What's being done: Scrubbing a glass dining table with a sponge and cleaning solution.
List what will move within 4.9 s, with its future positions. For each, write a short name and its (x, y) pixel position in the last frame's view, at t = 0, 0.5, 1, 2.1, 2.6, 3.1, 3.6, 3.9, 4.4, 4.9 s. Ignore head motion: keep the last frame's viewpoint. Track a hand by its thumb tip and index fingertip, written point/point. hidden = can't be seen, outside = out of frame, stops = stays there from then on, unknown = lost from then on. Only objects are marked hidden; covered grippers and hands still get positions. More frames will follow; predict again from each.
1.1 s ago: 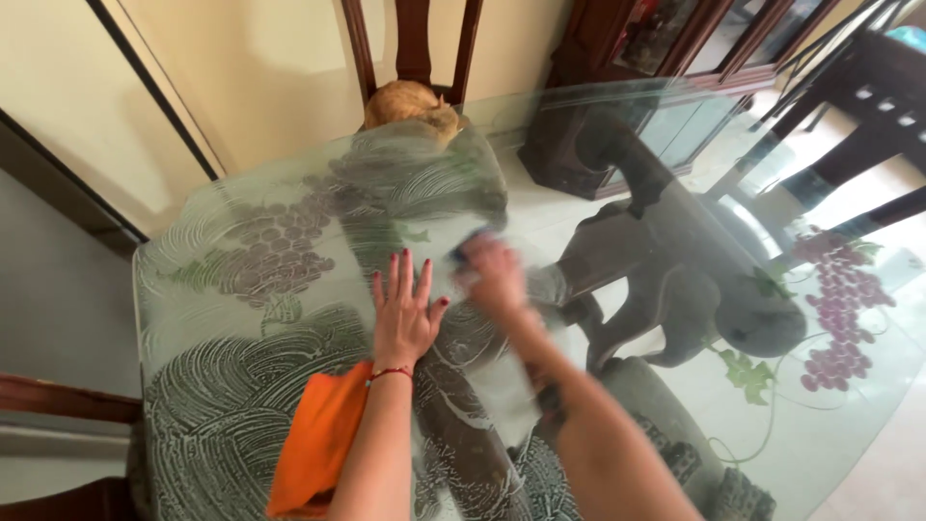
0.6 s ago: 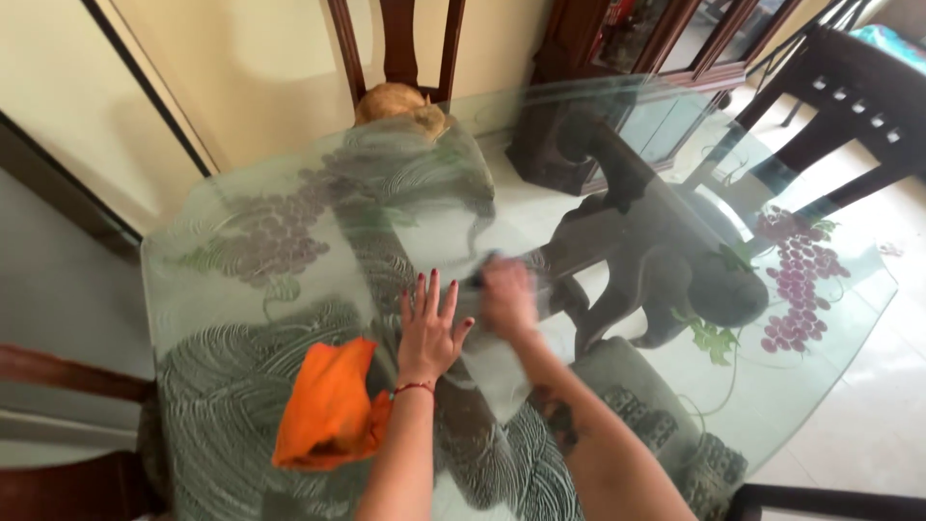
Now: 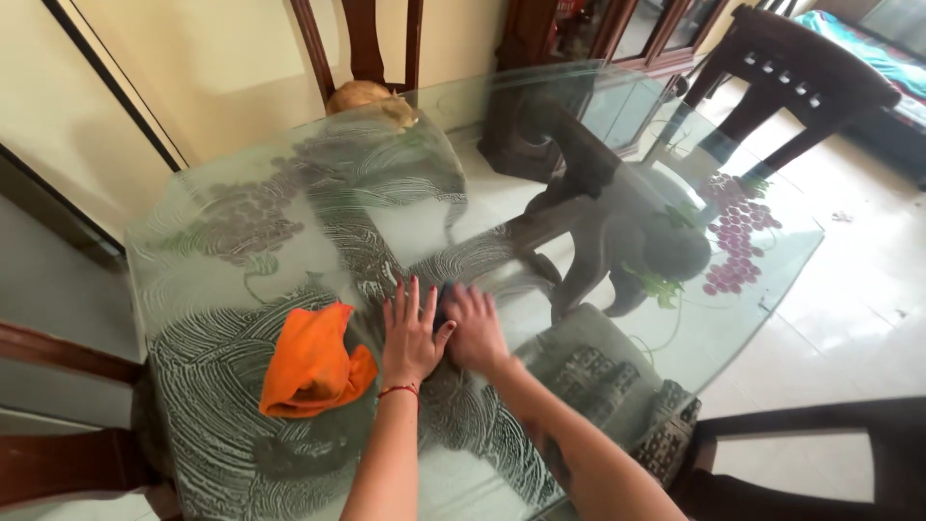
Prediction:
blue sponge: (457, 301) (470, 319) (488, 342) (467, 370) (489, 378) (494, 382) (420, 395) (452, 382) (453, 361) (431, 350)
left hand: (455, 323)/(433, 287) (450, 344)/(424, 310) (459, 381)/(429, 346) (479, 396)/(448, 358) (504, 408)/(491, 372) (477, 392)/(477, 389) (421, 408)/(421, 388) (456, 396)/(447, 376) (478, 372)/(471, 341) (456, 357)/(441, 327)
right hand: (453, 330)/(457, 303) (464, 350)/(476, 315) (480, 376)/(490, 334) (469, 406)/(465, 368) (501, 408)/(493, 376) (509, 420)/(487, 391) (433, 436)/(416, 406) (466, 403)/(459, 373) (485, 379)/(489, 341) (470, 373)/(475, 332)

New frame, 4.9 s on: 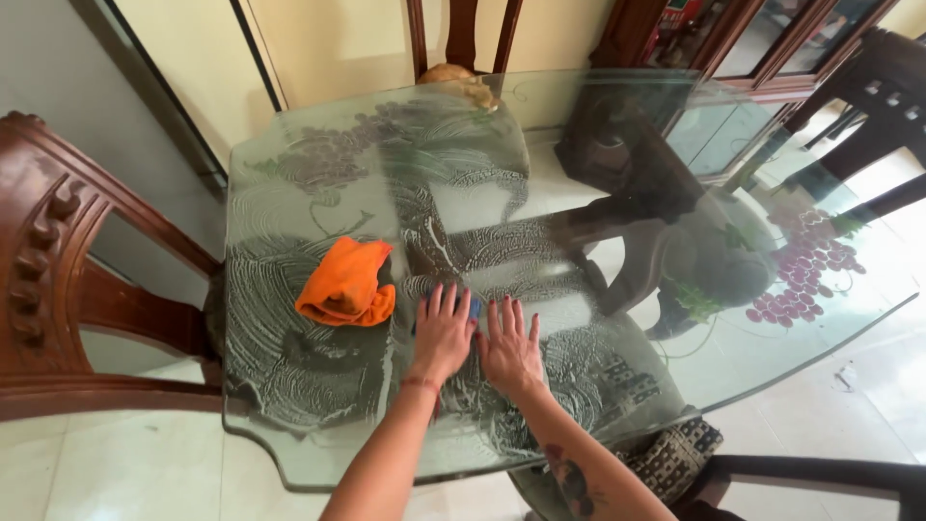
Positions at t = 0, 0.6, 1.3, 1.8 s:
blue sponge: (450, 308) (460, 253) (469, 260) (535, 280)
left hand: (471, 320)/(464, 290) (477, 268)/(472, 242) (473, 274)/(471, 239) (508, 277)/(484, 243)
right hand: (480, 336)/(494, 303) (471, 324)/(489, 291) (486, 264)/(499, 240) (528, 293)/(529, 264)

